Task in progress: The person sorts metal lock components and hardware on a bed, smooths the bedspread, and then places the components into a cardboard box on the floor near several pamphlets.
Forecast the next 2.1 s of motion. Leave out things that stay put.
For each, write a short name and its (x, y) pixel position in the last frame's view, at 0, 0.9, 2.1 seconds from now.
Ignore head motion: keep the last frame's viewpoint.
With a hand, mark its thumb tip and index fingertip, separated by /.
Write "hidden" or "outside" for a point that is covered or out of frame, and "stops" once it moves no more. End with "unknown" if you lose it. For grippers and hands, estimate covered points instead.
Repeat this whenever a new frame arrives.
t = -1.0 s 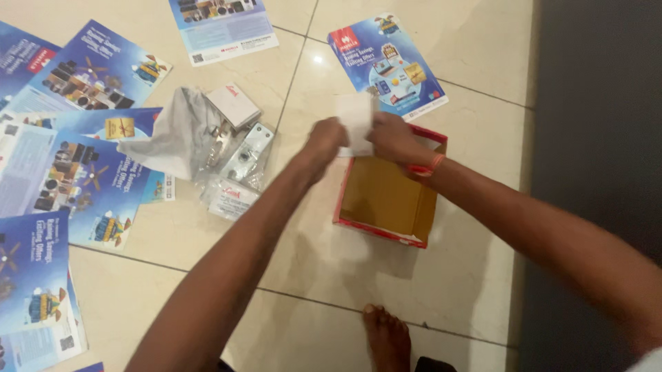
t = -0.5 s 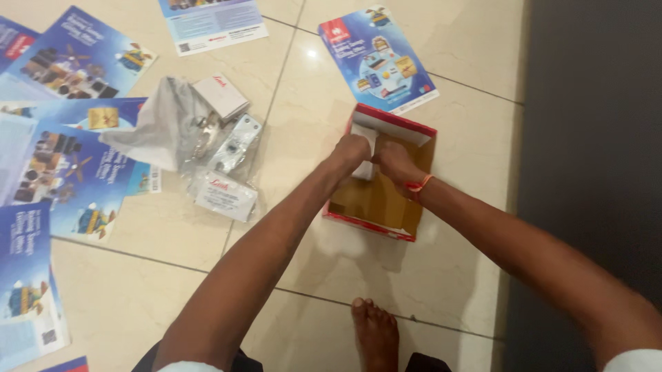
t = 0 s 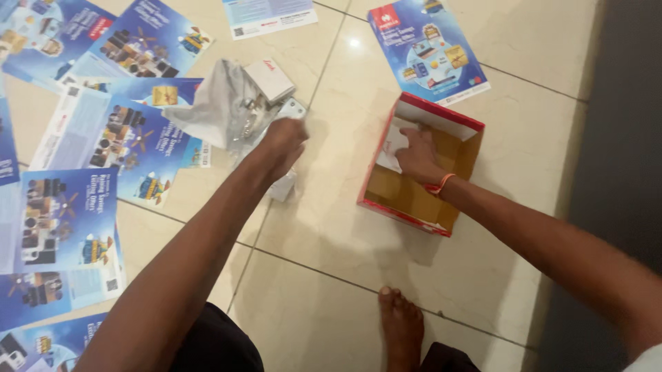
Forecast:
small white cardboard box: (396, 145) (381, 133) (381, 133)
white box in clear plastic bag: (277, 186) (261, 177) (441, 131)
left hand: (298, 127)/(300, 127) (265, 184)/(267, 183) (418, 142)/(424, 138)
right hand: (402, 154)/(405, 134) (288, 182)/(287, 168) (441, 135)/(441, 140)

